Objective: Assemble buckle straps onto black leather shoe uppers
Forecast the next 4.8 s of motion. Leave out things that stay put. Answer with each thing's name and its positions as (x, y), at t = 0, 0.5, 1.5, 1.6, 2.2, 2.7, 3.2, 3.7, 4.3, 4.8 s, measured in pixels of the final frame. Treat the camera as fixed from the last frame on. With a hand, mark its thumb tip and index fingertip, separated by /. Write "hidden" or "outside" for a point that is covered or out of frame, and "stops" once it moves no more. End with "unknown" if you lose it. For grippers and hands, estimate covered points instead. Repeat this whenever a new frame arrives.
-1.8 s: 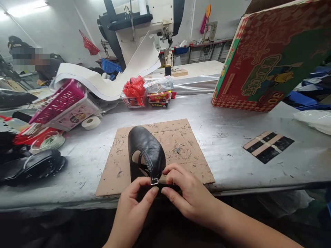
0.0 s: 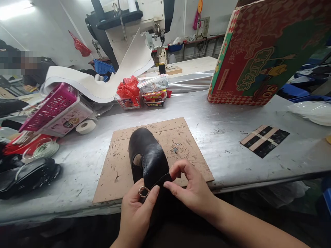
black leather shoe upper with buckle strap: (148, 160) (148, 162) (146, 163) (145, 163) (145, 162) (150, 159) (159, 162) (156, 162) (166, 163) (181, 155)
left hand: (157, 185)/(159, 190) (159, 189)/(156, 203) (156, 183)/(157, 173) (156, 184)/(157, 174) (158, 186)/(158, 176) (158, 186)/(160, 179) (160, 191)/(158, 198) (162, 195)/(157, 201) (157, 179)/(153, 183) (189, 179)/(181, 177)
right hand: (169, 182)/(173, 178) (170, 179)/(176, 177) (167, 179)/(163, 169) (166, 179)/(161, 170) (157, 184)/(166, 183) (165, 176)/(172, 180) (163, 181)/(161, 172) (167, 180)/(160, 176) (199, 146)/(184, 148) (209, 139)/(203, 138)

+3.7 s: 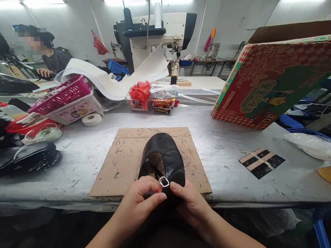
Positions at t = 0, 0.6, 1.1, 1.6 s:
black leather shoe upper with buckle strap: (163, 162) (172, 165) (187, 160) (206, 152)
left hand: (165, 194)/(160, 200) (161, 178)/(157, 181) (192, 184)/(186, 180) (180, 189)/(186, 184)
right hand: (173, 180)/(165, 176) (206, 153)/(190, 153) (215, 149)/(208, 148) (227, 164)/(214, 163)

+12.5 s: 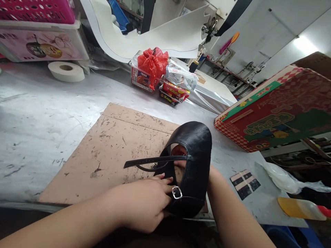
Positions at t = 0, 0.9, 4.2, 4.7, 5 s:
black leather shoe upper with buckle strap: (187, 167) (184, 174) outside outside outside
left hand: (168, 217)/(181, 213) (151, 224)/(177, 188) unknown

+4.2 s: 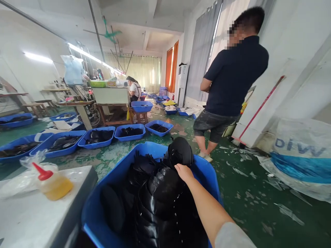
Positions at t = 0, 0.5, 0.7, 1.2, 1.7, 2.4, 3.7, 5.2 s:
black leather shoe upper with buckle strap: (173, 165) (169, 169) (165, 173) hidden hidden hidden hidden hidden
stack of black leather shoe uppers: (160, 210) (160, 210) (160, 210) (172, 223) hidden hidden hidden hidden
right hand: (174, 170)/(175, 166) (166, 174)/(168, 175) (160, 180)/(164, 182) (171, 185)/(172, 191) (153, 216)/(155, 212) unknown

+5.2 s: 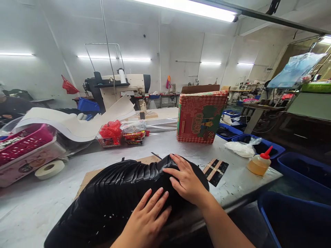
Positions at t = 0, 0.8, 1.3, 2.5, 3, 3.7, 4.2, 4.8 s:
left hand: (162, 222)/(172, 209) (163, 232)/(166, 224) (162, 247)/(162, 237) outside outside outside outside outside
right hand: (172, 178)/(162, 170) (162, 183)/(153, 177) (157, 184)/(142, 177) (126, 202)/(127, 185) (122, 199)/(118, 186) (110, 202)/(109, 185) (107, 203)/(100, 193) (99, 209)/(89, 202)

